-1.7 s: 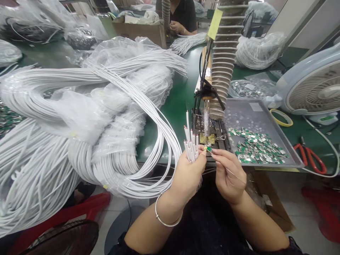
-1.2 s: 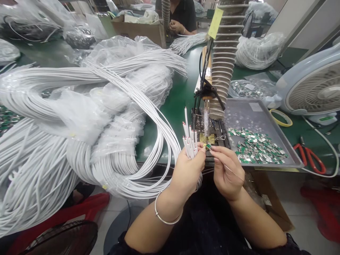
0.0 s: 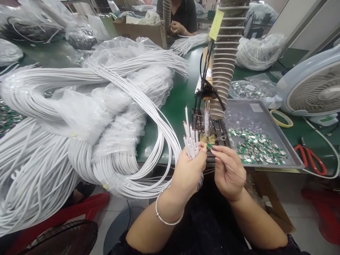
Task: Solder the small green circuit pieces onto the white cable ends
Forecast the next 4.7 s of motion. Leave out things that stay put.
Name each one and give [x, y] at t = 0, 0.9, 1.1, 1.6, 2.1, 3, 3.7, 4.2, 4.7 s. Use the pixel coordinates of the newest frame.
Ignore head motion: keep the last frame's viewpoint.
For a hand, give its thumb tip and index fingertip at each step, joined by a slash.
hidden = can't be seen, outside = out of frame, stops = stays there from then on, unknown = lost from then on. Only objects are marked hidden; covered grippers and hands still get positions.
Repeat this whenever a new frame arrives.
bundle of white cables: [191, 145] [194, 157] [194, 157] [193, 150] [193, 145] [193, 146] [188, 164] [196, 169] [193, 166]
thin solder wire: [228, 166] [227, 168] [226, 170] [229, 165] [226, 161] [226, 162] [229, 175] [266, 156] [261, 144]
small green circuit piece: [209, 146] [210, 160] [209, 157] [207, 149] [206, 143] [206, 143] [212, 168] hidden hidden
left hand: [208, 147]/[205, 147] [209, 158]/[211, 164] [209, 161]/[210, 167] [206, 153]/[206, 160] [205, 149]/[205, 153] [205, 149]/[204, 153] [203, 161]/[207, 170] [209, 178]/[205, 183] [206, 173]/[205, 177]
right hand: [217, 159]/[211, 152] [217, 160]/[211, 158] [218, 162]/[210, 157] [220, 161]/[213, 156] [216, 156]/[210, 152] [215, 155]/[209, 152] [219, 169]/[210, 164] [251, 149]/[243, 146] [248, 142]/[242, 140]

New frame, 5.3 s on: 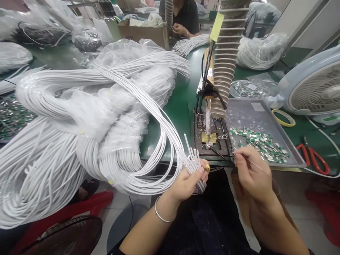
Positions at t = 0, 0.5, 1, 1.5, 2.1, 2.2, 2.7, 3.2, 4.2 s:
bundle of white cables: [193, 164] [190, 163] [191, 158] [192, 155] [193, 156] [193, 156] [194, 153] [195, 149] [196, 143]
thin solder wire: [252, 163] [239, 169] [236, 168] [231, 164] [231, 164] [231, 164] [232, 170] [230, 167] [228, 161]
small green circuit piece: [232, 155] [218, 159] [215, 158] [212, 157] [210, 156] [211, 156] [209, 153] [209, 149] [211, 144]
left hand: [204, 170]/[206, 169] [207, 167]/[203, 164] [206, 161]/[207, 162] [208, 157]/[207, 161] [212, 159]/[208, 166] [212, 159]/[208, 166] [208, 157]/[207, 156] [209, 153]/[208, 151] [209, 148]/[207, 145]
right hand: [238, 156]/[233, 156] [225, 164]/[221, 162] [222, 164]/[218, 160] [217, 161]/[215, 157] [216, 161]/[214, 158] [216, 161]/[214, 158] [224, 164]/[222, 150] [219, 159]/[214, 154] [217, 153]/[211, 149]

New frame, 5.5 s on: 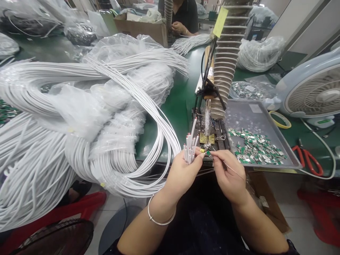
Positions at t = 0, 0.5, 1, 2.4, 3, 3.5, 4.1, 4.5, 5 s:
bundle of white cables: [190, 152] [193, 153] [195, 149] [197, 146] [197, 154] [184, 161] [191, 167] [197, 170] [199, 173]
thin solder wire: [227, 166] [226, 166] [228, 160] [226, 158] [224, 163] [233, 178] [234, 179] [233, 169] [232, 175]
small green circuit piece: [208, 153] [207, 154] [205, 146] [205, 143] [206, 151] [216, 179] [234, 215] [222, 218] [262, 250]
left hand: [203, 154]/[203, 158] [206, 158]/[207, 163] [205, 154]/[206, 156] [205, 149]/[205, 153] [205, 157]/[206, 161] [198, 158]/[202, 166] [206, 171]/[208, 174] [213, 175]/[210, 179] [217, 175]/[213, 186]
right hand: [215, 158]/[209, 154] [215, 158]/[208, 154] [218, 157]/[213, 151] [215, 154]/[209, 150] [215, 159]/[208, 156] [222, 175]/[216, 168] [220, 173]/[214, 171] [219, 168]/[216, 167] [217, 173]/[216, 181]

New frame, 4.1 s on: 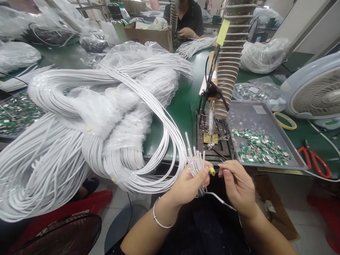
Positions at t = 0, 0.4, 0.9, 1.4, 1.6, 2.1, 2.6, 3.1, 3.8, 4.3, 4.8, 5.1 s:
bundle of white cables: [195, 165] [201, 168] [202, 170] [195, 162] [194, 160] [196, 158] [197, 157] [196, 156] [196, 151] [197, 148] [198, 144] [198, 144]
thin solder wire: [237, 177] [236, 167] [235, 172] [269, 146] [262, 143] [250, 157] [233, 162] [234, 169] [232, 169] [230, 165] [230, 162] [230, 161]
small green circuit piece: [237, 210] [224, 213] [263, 242] [274, 233] [270, 224] hidden hidden hidden hidden hidden hidden hidden
small green circuit piece: hidden hidden hidden hidden hidden hidden [213, 156] [212, 155] [211, 151] [212, 147] [213, 144] [213, 143]
left hand: [210, 168]/[212, 172] [216, 173]/[213, 177] [220, 172]/[216, 183] [210, 162]/[210, 171] [209, 159]/[209, 167] [209, 158]/[208, 164] [211, 158]/[211, 162] [209, 157]/[209, 158] [208, 153]/[208, 153] [210, 149]/[209, 148] [210, 147]/[209, 144] [210, 147]/[208, 144]
right hand: [223, 172]/[217, 169] [222, 166]/[220, 164] [220, 170]/[219, 178] [248, 144]/[246, 143] [241, 144]/[241, 142] [234, 153]/[231, 152] [218, 159]/[215, 159] [225, 164]/[219, 154] [220, 162]/[214, 158] [219, 157]/[213, 153] [218, 153]/[213, 149] [219, 153]/[213, 148]

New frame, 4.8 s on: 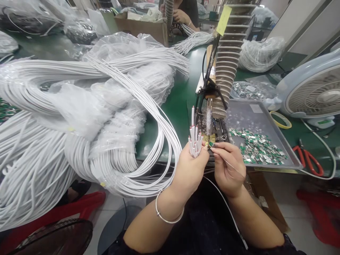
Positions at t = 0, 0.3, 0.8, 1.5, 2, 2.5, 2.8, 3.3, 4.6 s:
bundle of white cables: [195, 145] [195, 145] [194, 146] [196, 144] [195, 144] [195, 147] [195, 152] [193, 147] [192, 144]
thin solder wire: [228, 164] [228, 163] [227, 163] [228, 163] [228, 162] [230, 163] [228, 161] [230, 158] [230, 157]
small green circuit piece: [211, 145] [211, 144] [210, 146] [211, 144] [211, 144] [209, 148] [210, 152] [210, 149] [210, 147]
left hand: [207, 148]/[206, 145] [207, 148]/[206, 145] [208, 150]/[206, 148] [208, 148]/[207, 145] [207, 147]/[207, 145] [205, 150]/[206, 151] [206, 153]/[206, 157] [206, 148]/[206, 152] [204, 145]/[206, 149]
right hand: [216, 155]/[211, 150] [217, 154]/[211, 150] [216, 156]/[210, 152] [216, 154]/[210, 149] [216, 154]/[210, 149] [219, 156]/[214, 150] [215, 155]/[210, 153] [213, 152]/[211, 150] [211, 149]/[210, 147]

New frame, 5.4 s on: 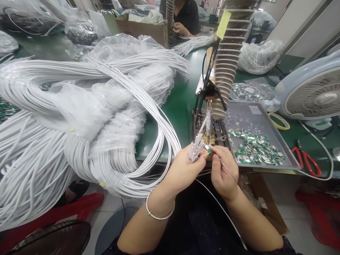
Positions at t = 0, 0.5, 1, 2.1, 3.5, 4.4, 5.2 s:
bundle of white cables: [195, 150] [198, 148] [198, 145] [197, 148] [196, 179] [206, 203] [207, 201]
thin solder wire: [225, 167] [229, 159] [226, 158] [225, 160] [233, 167] [241, 173] [235, 178]
small green circuit piece: [208, 149] [208, 147] [207, 143] [206, 146] [233, 209] [227, 201] [228, 202]
thin black stick tool: hidden hidden hidden hidden [215, 147] [217, 155] [218, 155]
left hand: [206, 155]/[206, 160] [205, 152]/[205, 156] [203, 149]/[203, 152] [203, 152]/[203, 155] [205, 189]/[204, 190] [201, 214]/[206, 210] [211, 214]/[206, 215]
right hand: [216, 156]/[209, 148] [219, 156]/[214, 153] [215, 153]/[210, 150] [215, 155]/[209, 153] [219, 154]/[215, 151] [224, 160]/[222, 158] [225, 164]/[223, 163]

